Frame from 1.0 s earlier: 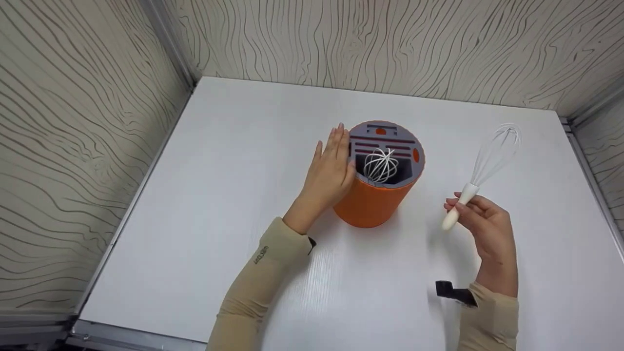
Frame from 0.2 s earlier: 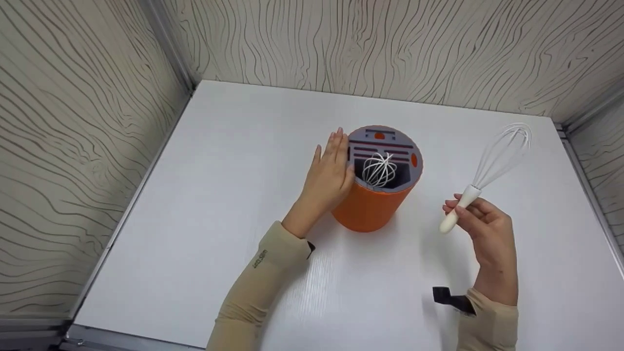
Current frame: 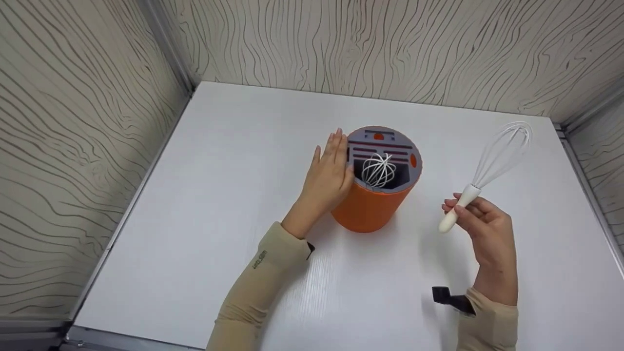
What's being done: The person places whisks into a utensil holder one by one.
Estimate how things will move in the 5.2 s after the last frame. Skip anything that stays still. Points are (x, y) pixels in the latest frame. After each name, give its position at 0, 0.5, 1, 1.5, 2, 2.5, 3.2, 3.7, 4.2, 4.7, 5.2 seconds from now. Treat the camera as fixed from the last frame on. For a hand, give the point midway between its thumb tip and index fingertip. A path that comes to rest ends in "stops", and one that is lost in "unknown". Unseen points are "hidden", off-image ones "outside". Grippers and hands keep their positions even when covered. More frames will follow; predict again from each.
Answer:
white wire whisk with cream handle: (483, 178) (480, 172) (478, 168) (472, 161) (470, 155) (465, 147) (456, 135) (453, 129) (443, 124) (433, 131) (425, 149)
right hand: (461, 212) (458, 206) (456, 203) (449, 197) (445, 191) (439, 181) (431, 171) (428, 164) (422, 160) (416, 163) (422, 159)

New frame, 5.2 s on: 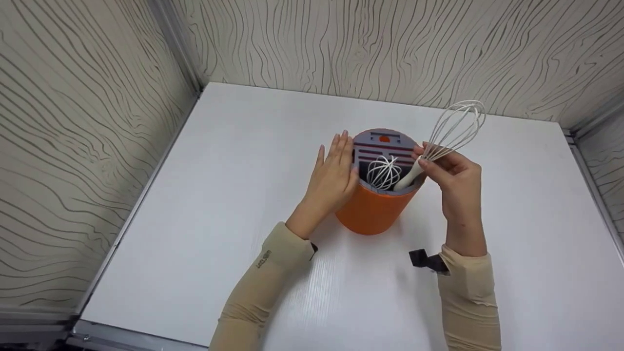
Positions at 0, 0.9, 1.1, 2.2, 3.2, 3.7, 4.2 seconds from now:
white wire whisk with cream handle: (431, 152) (422, 157) (421, 156) (416, 162) (411, 166) (410, 167) hidden
right hand: (428, 162) (435, 158) stops

